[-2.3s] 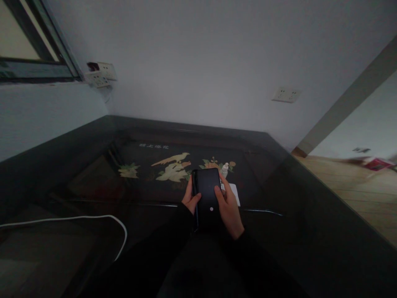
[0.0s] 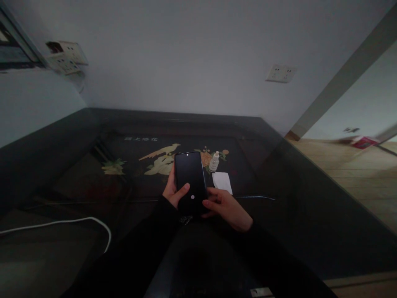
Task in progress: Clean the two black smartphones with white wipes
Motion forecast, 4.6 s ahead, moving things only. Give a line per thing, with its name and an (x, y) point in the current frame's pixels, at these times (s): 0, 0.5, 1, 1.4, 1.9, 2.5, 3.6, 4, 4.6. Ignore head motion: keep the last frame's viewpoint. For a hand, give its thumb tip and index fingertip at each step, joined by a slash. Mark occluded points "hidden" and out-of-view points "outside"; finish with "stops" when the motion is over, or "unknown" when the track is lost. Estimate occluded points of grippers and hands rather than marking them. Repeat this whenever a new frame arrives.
black smartphone: (190, 183) (206, 200) (206, 202) (203, 199) (190, 185) (196, 176) stops
left hand: (189, 182)/(175, 161) (204, 202)/(200, 171) (205, 203)/(201, 172) (201, 196)/(194, 171) (188, 179)/(179, 165) (192, 172)/(185, 164) (195, 175)/(183, 165) (190, 193)/(184, 171) (193, 200)/(185, 174)
right hand: (201, 203)/(196, 192) (226, 176)/(215, 170) (224, 177)/(216, 172) (227, 173)/(220, 166) (199, 199)/(201, 179) (203, 188)/(206, 173) (205, 192)/(202, 176) (224, 189)/(217, 178) (217, 189)/(210, 180)

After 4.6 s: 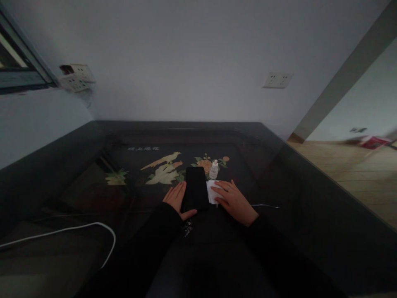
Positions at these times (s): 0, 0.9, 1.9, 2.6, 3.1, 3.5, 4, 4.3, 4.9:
left hand: (194, 210)/(185, 183) (175, 184)/(175, 180) (167, 181)/(165, 176) (178, 189)/(174, 174) (197, 213)/(183, 181) stops
right hand: (217, 198)/(210, 189) (215, 178)/(215, 175) (237, 172)/(233, 174) (230, 178)/(224, 179) (210, 189)/(205, 182) stops

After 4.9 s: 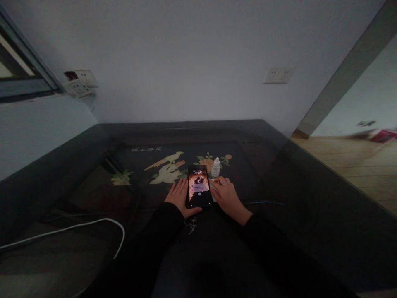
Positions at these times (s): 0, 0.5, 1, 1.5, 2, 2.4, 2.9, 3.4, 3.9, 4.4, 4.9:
black smartphone: (199, 186) (199, 186) (199, 185) (199, 186) (199, 186) (189, 181) (198, 184) (214, 194) (219, 196) (217, 195) (221, 196)
left hand: (199, 210)/(187, 181) (200, 210)/(187, 181) (199, 211)/(187, 181) (197, 198)/(187, 181) (195, 186)/(189, 176) (184, 183)/(185, 180) (202, 203)/(193, 183) (183, 184)/(188, 178) (191, 208)/(195, 183) (194, 210)/(194, 186) (198, 210)/(196, 190)
right hand: (213, 189)/(208, 182) (213, 188)/(208, 181) (214, 188)/(208, 182) (213, 188)/(208, 185) (211, 191)/(207, 187) (216, 189)/(209, 185) (221, 194)/(214, 187) (238, 181)/(234, 185) (240, 178)/(238, 188) (238, 180)/(234, 188) (243, 180)/(242, 189)

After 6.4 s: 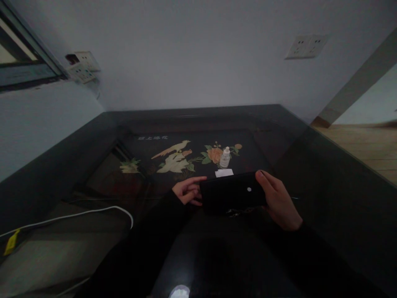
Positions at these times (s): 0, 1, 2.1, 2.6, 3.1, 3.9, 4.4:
black smartphone: (233, 193) (229, 196) (228, 197) (227, 198) (226, 202) (221, 192) (215, 192)
left hand: (201, 193)/(205, 180) (201, 194)/(205, 186) (199, 196)/(201, 188) (198, 196)/(202, 186) (199, 196)/(203, 190) (202, 213)/(199, 172) (195, 209)/(196, 173)
right hand: (255, 174)/(254, 184) (251, 177)/(254, 191) (247, 180)/(249, 191) (247, 182)/(248, 191) (245, 184)/(249, 192) (249, 177)/(244, 186) (243, 187)/(236, 187)

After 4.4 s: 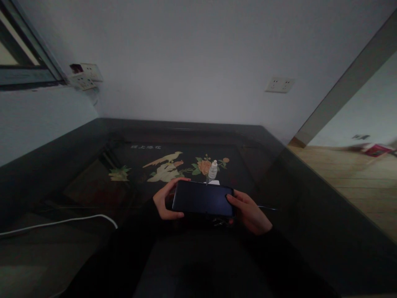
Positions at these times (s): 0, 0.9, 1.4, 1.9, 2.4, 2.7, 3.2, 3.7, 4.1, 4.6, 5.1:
black smartphone: (203, 199) (194, 186) (181, 178) (168, 184) (171, 186) (170, 185) (174, 185) (174, 184) (176, 184) (172, 184) (172, 181)
black phone case: (201, 204) (210, 201) (205, 187) (200, 188) stops
left hand: (184, 215)/(186, 182) (188, 196)/(181, 175) (176, 181)/(169, 166) (164, 175)/(160, 169) (169, 180)/(164, 169) (169, 180)/(163, 168) (172, 179)/(167, 167) (172, 180)/(168, 167) (173, 180)/(170, 169) (167, 177)/(166, 167) (187, 191)/(192, 190)
right hand: (226, 196)/(221, 196) (216, 198)/(222, 185) (208, 203)/(214, 184) (200, 204)/(197, 201) (197, 204)/(192, 202) (196, 205)/(193, 204) (195, 206)/(193, 207) (196, 207)/(194, 207) (196, 207)/(194, 207) (195, 207)/(193, 208) (223, 170)/(222, 167)

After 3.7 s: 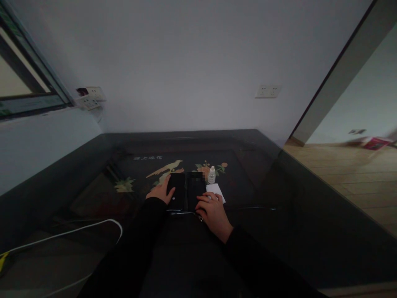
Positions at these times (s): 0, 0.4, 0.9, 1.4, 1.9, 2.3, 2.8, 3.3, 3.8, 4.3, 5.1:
white dropper cap: (213, 169) (213, 169) (213, 169) (213, 169) (212, 169) (213, 167) (214, 166) (214, 166) (214, 165) (215, 162) (221, 183)
left hand: (174, 187)/(169, 175) (175, 188)/(172, 177) (169, 185)/(167, 176) (188, 197)/(193, 196) (214, 176)/(210, 170) stops
right hand: (197, 211)/(196, 211) (197, 211)/(195, 211) (196, 211)/(195, 212) (220, 174)/(219, 172) (210, 170)/(214, 169) (211, 168)/(211, 167) (211, 168)/(211, 166) (212, 167)/(212, 166) (212, 166)/(212, 166) (214, 161)/(214, 161) (220, 181)/(220, 182)

